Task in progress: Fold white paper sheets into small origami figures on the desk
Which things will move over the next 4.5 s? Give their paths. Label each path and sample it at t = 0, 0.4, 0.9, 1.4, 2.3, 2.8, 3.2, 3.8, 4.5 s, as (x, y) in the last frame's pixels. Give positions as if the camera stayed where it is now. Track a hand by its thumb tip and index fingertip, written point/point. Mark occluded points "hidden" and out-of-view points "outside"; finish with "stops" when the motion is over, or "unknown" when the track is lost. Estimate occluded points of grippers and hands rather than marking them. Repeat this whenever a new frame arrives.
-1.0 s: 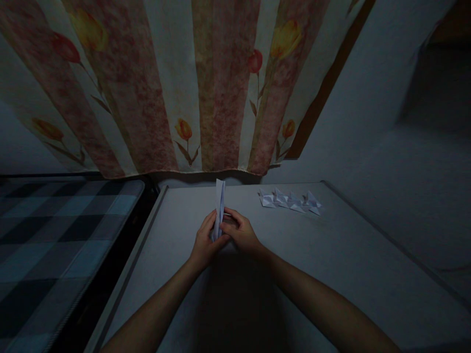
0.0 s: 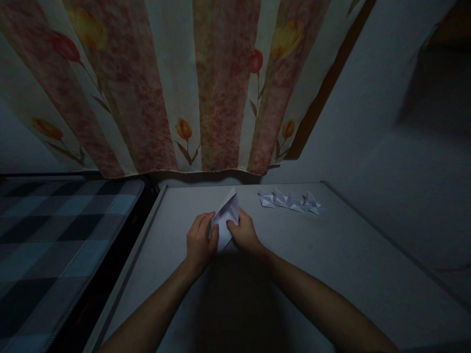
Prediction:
white folded paper sheet: (225, 219) (224, 232) (226, 230) (228, 229) (227, 231) (228, 239) (229, 239) (229, 238) (229, 230)
left hand: (215, 226)/(216, 215) (208, 224)/(214, 221) (214, 235)/(217, 233) (213, 239)/(224, 237) (218, 247)/(228, 236) (217, 232)/(222, 222) (217, 233)/(221, 229) (218, 233)/(219, 225) (212, 235)/(219, 233)
right hand: (229, 221)/(225, 216) (240, 227)/(230, 215) (240, 239)/(235, 231) (234, 244)/(227, 242) (237, 244)/(234, 231) (239, 229)/(236, 228) (236, 234)/(238, 223) (243, 235)/(241, 231) (250, 233)/(243, 237)

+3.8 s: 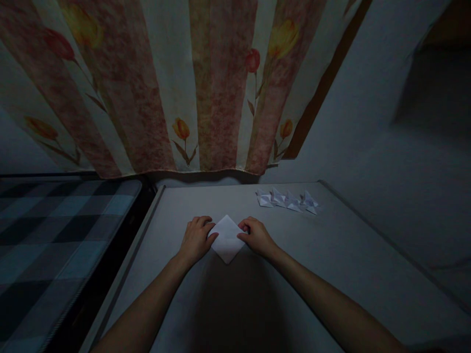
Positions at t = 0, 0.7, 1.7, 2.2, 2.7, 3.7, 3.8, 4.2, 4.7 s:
white folded paper sheet: (227, 238) (227, 230) (227, 240) (229, 237) (229, 242) (230, 223) (231, 223) (226, 223) (230, 231)
left hand: (216, 233)/(217, 225) (210, 235)/(216, 233) (216, 235)/(217, 229) (216, 237)/(219, 231) (209, 241)/(218, 242) (220, 230)/(215, 210) (220, 228)/(220, 219) (216, 222)/(213, 223) (224, 230)/(222, 222)
right hand: (240, 235)/(239, 231) (248, 233)/(240, 237) (241, 231)/(240, 231) (241, 231)/(237, 220) (242, 238)/(235, 238) (234, 229)/(237, 229) (232, 230)/(236, 230) (228, 236)/(237, 241) (231, 234)/(231, 226)

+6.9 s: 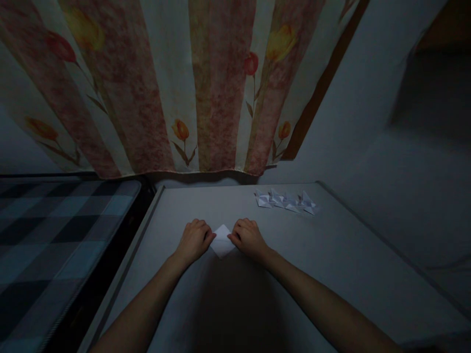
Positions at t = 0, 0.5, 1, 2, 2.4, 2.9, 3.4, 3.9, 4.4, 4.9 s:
white folded paper sheet: (222, 240) (223, 241) (223, 235) (225, 238) (225, 242) (225, 242) (225, 239) (224, 230) (226, 232) (224, 234)
left hand: (214, 234)/(211, 237) (215, 236)/(216, 229) (217, 230)/(215, 230) (217, 235)/(218, 234) (212, 237)/(217, 240) (226, 251)/(217, 250) (223, 251)/(226, 231) (219, 233)/(216, 224) (229, 250)/(225, 229) (219, 231)/(222, 222)
right hand: (228, 236)/(234, 238) (229, 239)/(229, 231) (233, 230)/(234, 230) (233, 234)/(232, 233) (233, 239)/(231, 240) (235, 248)/(235, 249) (234, 247)/(230, 237) (223, 239)/(230, 234) (224, 240)/(231, 231) (232, 233)/(228, 226)

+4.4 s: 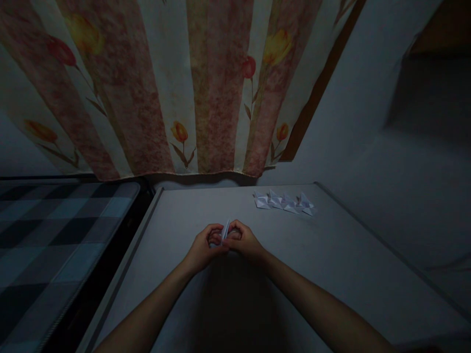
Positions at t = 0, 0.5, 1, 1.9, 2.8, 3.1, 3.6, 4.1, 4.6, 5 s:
left hand: (228, 252)/(224, 230) (217, 232)/(220, 224) (222, 237)/(218, 233) (220, 241)/(224, 237) (222, 237)/(219, 239) (221, 234)/(218, 236) (218, 239)/(219, 241) (219, 242)/(218, 240) (221, 240)/(215, 240) (220, 237)/(217, 240)
right hand: (222, 242)/(229, 233) (230, 234)/(227, 227) (229, 244)/(221, 239) (228, 240)/(227, 237) (227, 236)/(229, 238) (227, 235)/(230, 237) (227, 243)/(220, 236) (229, 244)/(220, 236) (227, 241)/(229, 241) (230, 236)/(234, 239)

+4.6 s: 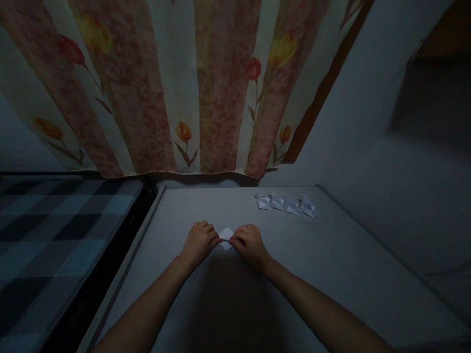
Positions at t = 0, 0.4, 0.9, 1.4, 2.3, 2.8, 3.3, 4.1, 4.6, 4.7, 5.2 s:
left hand: (222, 239)/(217, 240) (222, 236)/(219, 239) (223, 239)/(224, 238) (224, 247)/(223, 246) (224, 241)/(221, 238) (221, 234)/(219, 239) (223, 232)/(223, 235) (225, 232)/(220, 238) (225, 234)/(221, 238) (226, 235)/(223, 240) (228, 233)/(227, 235)

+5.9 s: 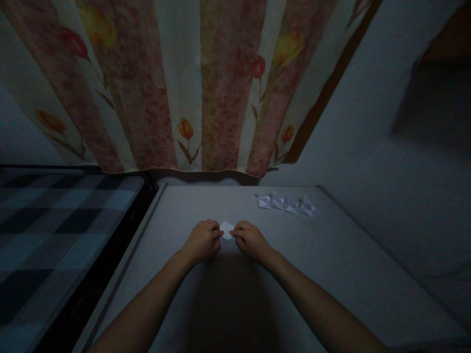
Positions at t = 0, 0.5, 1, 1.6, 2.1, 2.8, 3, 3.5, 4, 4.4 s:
left hand: (220, 237)/(224, 237) (221, 232)/(223, 227) (224, 229)/(220, 226) (223, 231)/(223, 230) (223, 230)/(222, 230) (226, 232)/(228, 232) (222, 233)/(225, 232) (218, 238)/(220, 237) (222, 235)/(221, 234) (222, 234)/(224, 233)
right hand: (236, 236)/(227, 235) (232, 230)/(228, 223) (231, 232)/(232, 226) (230, 231)/(233, 232) (231, 232)/(231, 231) (229, 232)/(229, 234) (230, 232)/(230, 235) (231, 237)/(231, 238) (228, 237)/(232, 238) (231, 234)/(228, 234)

